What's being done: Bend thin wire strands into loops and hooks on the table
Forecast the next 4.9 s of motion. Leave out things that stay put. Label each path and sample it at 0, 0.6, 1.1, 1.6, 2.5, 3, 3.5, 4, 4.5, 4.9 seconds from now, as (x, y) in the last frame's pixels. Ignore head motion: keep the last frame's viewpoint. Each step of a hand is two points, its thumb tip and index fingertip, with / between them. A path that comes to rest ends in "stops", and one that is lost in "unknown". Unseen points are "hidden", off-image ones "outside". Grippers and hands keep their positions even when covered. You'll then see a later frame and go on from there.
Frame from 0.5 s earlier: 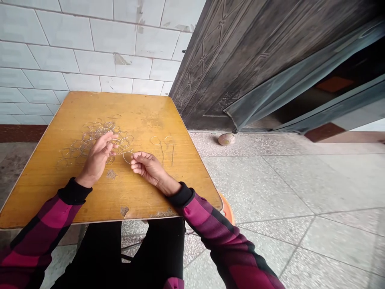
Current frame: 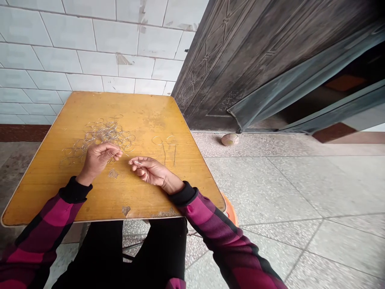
thin silver wire strand: (126, 157) (129, 162) (130, 165) (131, 168) (124, 162) (121, 158) (129, 161) (123, 157) (111, 150) (127, 161)
left hand: (117, 150)/(120, 153) (128, 155)/(126, 161) (130, 163)/(128, 168) (130, 168)/(128, 174) (121, 156)/(117, 163) (114, 148)/(112, 154) (127, 159)/(125, 167) (116, 148)/(116, 155) (104, 141)/(102, 144) (126, 157)/(124, 163)
right hand: (132, 163)/(131, 163) (131, 164)/(131, 165) (130, 167)/(131, 169) (129, 171)/(133, 170) (132, 163)/(124, 160) (127, 167)/(127, 163) (124, 162)/(125, 169) (122, 164)/(120, 167) (129, 164)/(125, 164) (125, 168)/(123, 166)

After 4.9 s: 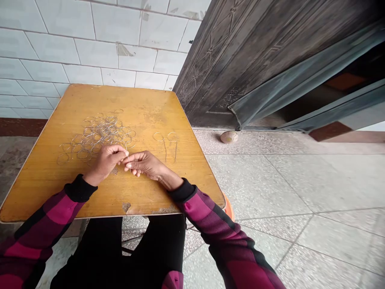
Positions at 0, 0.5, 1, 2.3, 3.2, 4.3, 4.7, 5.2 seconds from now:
thin silver wire strand: (127, 157) (124, 156) (121, 156) (132, 155) (135, 163) (135, 157) (134, 156) (139, 154)
left hand: (126, 153)/(125, 159) (120, 148)/(118, 155) (114, 143)/(112, 148) (131, 159)/(127, 165) (125, 150)/(125, 156) (125, 146)/(125, 152) (126, 146)/(125, 150) (132, 152)/(131, 155)
right hand: (125, 164)/(123, 163) (122, 165)/(125, 164) (119, 168)/(125, 166) (132, 157)/(131, 157) (131, 152)/(135, 157) (133, 154)/(134, 154) (132, 158)/(132, 156) (136, 152)/(140, 156)

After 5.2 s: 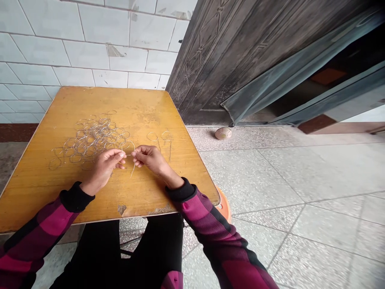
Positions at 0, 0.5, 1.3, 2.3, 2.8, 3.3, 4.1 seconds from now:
thin silver wire strand: (132, 156) (136, 150) (133, 156) (185, 143) (182, 144) stops
pile of tangled silver wires: (91, 139) (91, 139) (91, 139) (91, 139) (91, 139) (88, 137) (80, 142)
left hand: (125, 154)/(125, 156) (134, 177)/(134, 180) (127, 162)/(128, 145) (125, 162)/(129, 148) (112, 151)/(115, 144) (111, 155)/(108, 141) (67, 168)/(56, 149)
right hand: (130, 153)/(134, 157) (135, 151)/(140, 156) (131, 155)/(136, 160) (183, 140)/(186, 143) (178, 145)/(178, 147) (124, 147)/(121, 137) (110, 112)/(107, 112)

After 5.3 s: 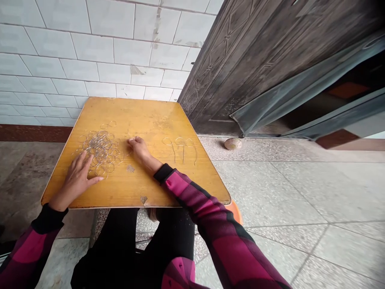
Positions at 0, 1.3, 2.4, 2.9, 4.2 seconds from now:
thin silver wire strand: (128, 142) (145, 156) (147, 148) (146, 146) (149, 146)
pile of tangled silver wires: (98, 149) (111, 147) stops
left hand: (100, 175)/(93, 155) (142, 147)/(140, 149) (143, 149)/(140, 153) (138, 143)/(136, 151) (127, 142)/(125, 148)
right hand: (129, 139)/(131, 142) (149, 157)/(148, 160) (154, 153)/(153, 148) (154, 153)/(149, 152) (174, 141)/(172, 141)

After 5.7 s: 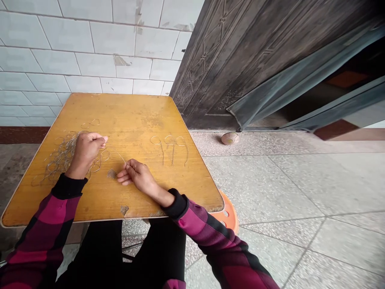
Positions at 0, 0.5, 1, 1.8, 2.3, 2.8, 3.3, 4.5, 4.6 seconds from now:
thin silver wire strand: (119, 155) (115, 144) (130, 162) (134, 164) (137, 167) (136, 168) (136, 161) (136, 153) (137, 152)
left hand: (108, 138)/(106, 145) (103, 130)/(99, 136) (125, 147)/(120, 153) (128, 149)/(129, 156) (132, 153)/(132, 160) (133, 150)/(133, 157) (135, 150)/(132, 156) (136, 152)/(135, 157) (138, 153)/(137, 157)
right hand: (122, 164)/(124, 169) (130, 156)/(130, 162) unknown

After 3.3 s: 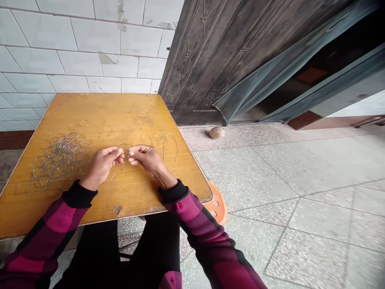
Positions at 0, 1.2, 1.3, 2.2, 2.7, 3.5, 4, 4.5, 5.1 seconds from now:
thin silver wire strand: (126, 160) (126, 152) (127, 151) (149, 146) (139, 141) (136, 144) stops
left hand: (124, 150)/(123, 155) (126, 151)/(125, 156) (127, 152)/(127, 156) (140, 181)/(141, 183) (139, 180)/(140, 184) (100, 141)/(102, 140) (91, 155)/(89, 160) unknown
right hand: (129, 153)/(129, 152) (130, 157)/(131, 158) (132, 153)/(132, 154) (149, 138)/(153, 141) (140, 140)/(139, 142) (153, 149)/(150, 148) (152, 154)/(149, 155) (179, 146)/(174, 145) (169, 146)/(173, 138)

